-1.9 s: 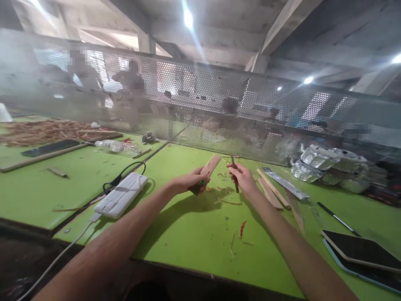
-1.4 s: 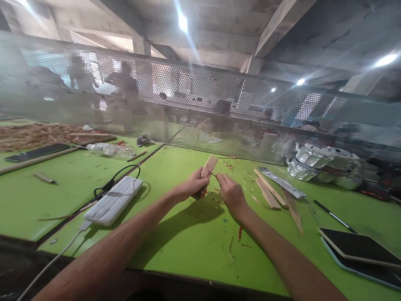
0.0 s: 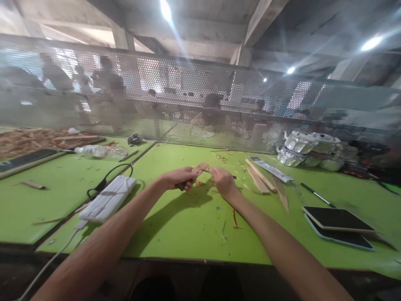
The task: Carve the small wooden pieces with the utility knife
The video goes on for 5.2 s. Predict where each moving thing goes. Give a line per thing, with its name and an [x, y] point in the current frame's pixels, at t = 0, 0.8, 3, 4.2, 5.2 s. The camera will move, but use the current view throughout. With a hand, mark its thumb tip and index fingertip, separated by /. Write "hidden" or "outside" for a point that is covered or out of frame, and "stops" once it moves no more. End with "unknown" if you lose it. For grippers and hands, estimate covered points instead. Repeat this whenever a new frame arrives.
small wooden block: [197, 172] [209, 167] [230, 181] [204, 160] [213, 173]
slim utility knife: [216, 173] [218, 174] hidden [231, 174] [222, 173]
left hand: [204, 180]/[197, 175] [214, 180]/[211, 174] [232, 199]/[227, 194] [208, 166]/[205, 159] [226, 184]/[216, 186]

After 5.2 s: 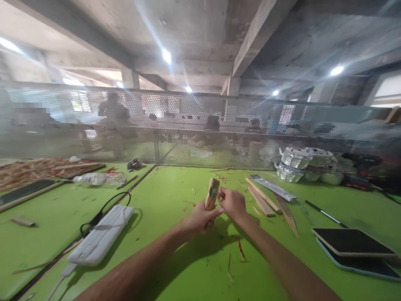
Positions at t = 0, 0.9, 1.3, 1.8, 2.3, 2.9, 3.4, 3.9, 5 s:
small wooden block: [212, 196] [213, 197] [213, 197] [215, 200] [215, 201] [206, 191] [208, 192] [210, 190] [210, 194]
slim utility knife: [222, 196] [220, 197] [220, 198] [224, 197] [227, 191] [232, 185] [226, 191] [231, 182] [219, 198]
left hand: [226, 209]/[217, 211] [223, 206]/[217, 212] [221, 205]/[218, 207] [220, 201]/[213, 213] [223, 202]/[211, 216] [214, 198]/[206, 208] [217, 203]/[208, 213] [219, 199]/[210, 205] [223, 211]/[215, 210]

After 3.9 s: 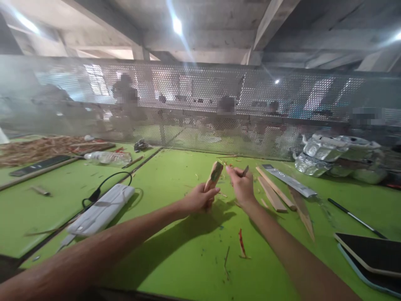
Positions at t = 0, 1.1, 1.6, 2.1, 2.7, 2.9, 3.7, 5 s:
small wooden block: [213, 179] [213, 182] [209, 183] [212, 183] [214, 184] [214, 184] [217, 190] [213, 185]
slim utility knife: [238, 171] [222, 189] [233, 181] hidden hidden hidden [233, 182] hidden
left hand: [223, 189]/[212, 194] [226, 202]/[218, 200] [222, 198]/[212, 199] [224, 201]/[214, 204] [226, 194]/[211, 201] [227, 194]/[210, 201] [229, 199]/[213, 204] [217, 201]/[212, 199]
right hand: [227, 166]/[238, 183] [210, 181]/[221, 193] [224, 172]/[233, 188] [223, 187]/[221, 189] [227, 179]/[225, 183] [227, 179]/[225, 183] [235, 178]/[233, 182] [221, 189]/[219, 191]

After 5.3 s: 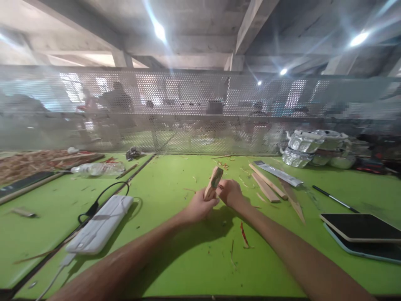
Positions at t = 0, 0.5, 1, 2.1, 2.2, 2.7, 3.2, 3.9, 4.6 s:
small wooden block: [213, 185] [218, 192] [214, 186] [214, 184] [215, 185] [212, 184] [209, 181] stops
slim utility knife: hidden hidden [223, 185] [233, 173] [231, 177] [231, 178] stops
left hand: [220, 201]/[214, 200] [223, 202]/[222, 200] [224, 197]/[215, 202] [216, 197]/[211, 199] [206, 194]/[205, 192] [201, 191]/[201, 188] [203, 195]/[203, 190] [206, 195]/[198, 192] [211, 197]/[201, 193]
right hand: [218, 187]/[216, 190] [214, 189]/[219, 196] [219, 187]/[220, 191] [223, 162]/[224, 176] [218, 167]/[221, 180] [217, 183]/[214, 178] unknown

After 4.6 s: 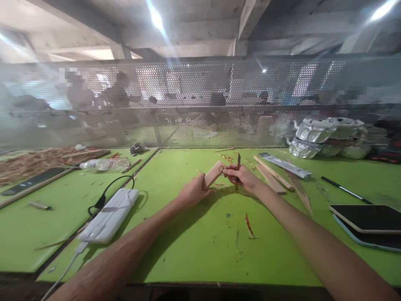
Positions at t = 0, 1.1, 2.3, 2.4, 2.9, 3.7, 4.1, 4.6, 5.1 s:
small wooden block: [212, 175] [211, 177] [206, 170] [205, 170] [207, 172] stops
slim utility knife: [238, 170] [234, 169] [220, 169] [218, 172] [222, 171] [228, 162] [225, 169] [236, 161] [223, 169]
right hand: [221, 171]/[225, 175] [217, 172]/[223, 177] [216, 170]/[212, 174] [215, 173]/[213, 177] [217, 170]/[219, 176] [223, 162]/[223, 169] [221, 167]/[221, 172] [234, 157]/[232, 164] [220, 167]/[220, 172]

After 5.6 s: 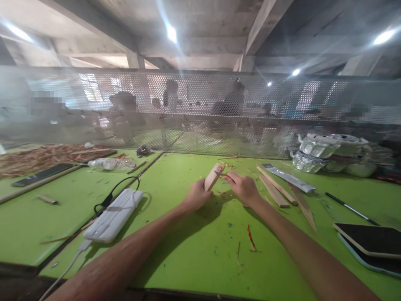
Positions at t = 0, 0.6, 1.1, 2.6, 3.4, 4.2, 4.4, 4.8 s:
slim utility knife: [227, 177] [256, 167] [225, 180] [220, 183] [232, 173] [222, 182] [223, 182] [225, 180]
right hand: [225, 175]/[223, 180] [252, 161]/[248, 168] [222, 178]/[219, 183] [218, 182]/[216, 184] [233, 173]/[230, 178] [219, 181]/[217, 184] [219, 180]/[217, 184] [222, 178]/[221, 182]

